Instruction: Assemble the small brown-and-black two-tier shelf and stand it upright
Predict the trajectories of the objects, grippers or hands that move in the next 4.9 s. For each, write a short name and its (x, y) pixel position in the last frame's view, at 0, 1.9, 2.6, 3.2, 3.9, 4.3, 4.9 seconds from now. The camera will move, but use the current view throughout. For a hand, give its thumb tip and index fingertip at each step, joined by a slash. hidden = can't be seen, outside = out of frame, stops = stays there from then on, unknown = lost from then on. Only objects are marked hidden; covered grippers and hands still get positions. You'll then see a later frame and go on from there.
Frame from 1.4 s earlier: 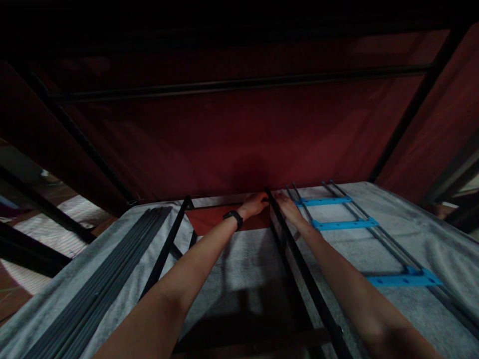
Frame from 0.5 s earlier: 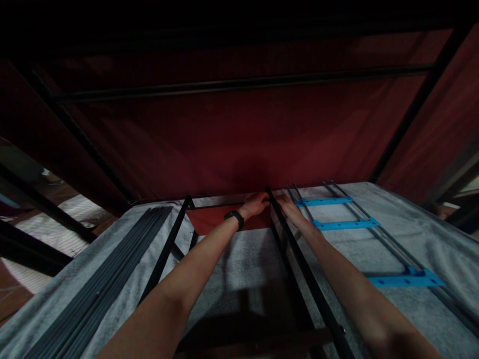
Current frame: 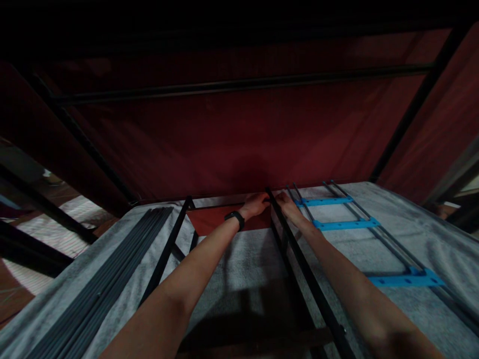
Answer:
left hand: (270, 205)/(274, 202) (255, 209)/(261, 200) (124, 334)/(131, 329) (144, 259)/(141, 262) (176, 219)/(183, 217) stops
right hand: (277, 199)/(274, 202) (284, 204)/(282, 209) (227, 241)/(232, 238) (199, 216)/(195, 210) (194, 217)/(185, 209) (193, 217)/(187, 209) (194, 216)/(192, 215)

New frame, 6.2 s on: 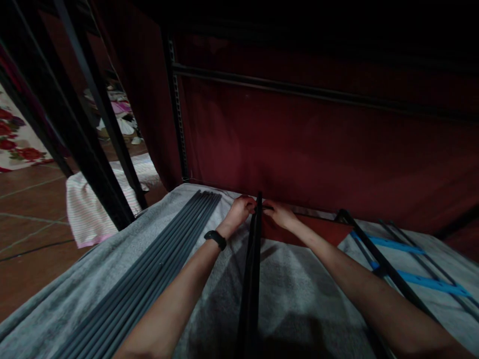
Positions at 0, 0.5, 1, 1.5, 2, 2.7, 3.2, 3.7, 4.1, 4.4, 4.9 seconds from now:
left hand: (253, 207)/(256, 209) (255, 207)/(256, 207) (257, 208)/(257, 210) (247, 213)/(252, 206) (247, 233)/(252, 234) (248, 235)/(251, 239) stops

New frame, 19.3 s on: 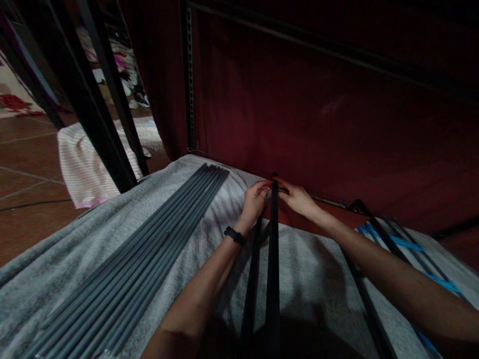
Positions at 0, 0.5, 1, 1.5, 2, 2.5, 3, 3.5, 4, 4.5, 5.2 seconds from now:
small brown-and-black two-tier shelf: (308, 219) (308, 219) (308, 218) (308, 218) (308, 218) (310, 216) (307, 216) (308, 215) (356, 194) outside outside
left hand: (268, 189)/(272, 185) (271, 188)/(274, 186) (271, 188)/(274, 186) (262, 188)/(267, 182) (263, 184)/(264, 184) (283, 187)/(280, 187) (281, 184)/(279, 190) (282, 183)/(279, 187) (313, 150)/(316, 156) outside unknown
right hand: (277, 193)/(270, 179) (278, 193)/(275, 183) (280, 194)/(275, 189) (292, 201)/(285, 187) (426, 265)/(412, 246) (379, 234)/(381, 235) (362, 218)/(364, 219) (364, 209)/(360, 211) (459, 190)/(460, 196) outside unknown

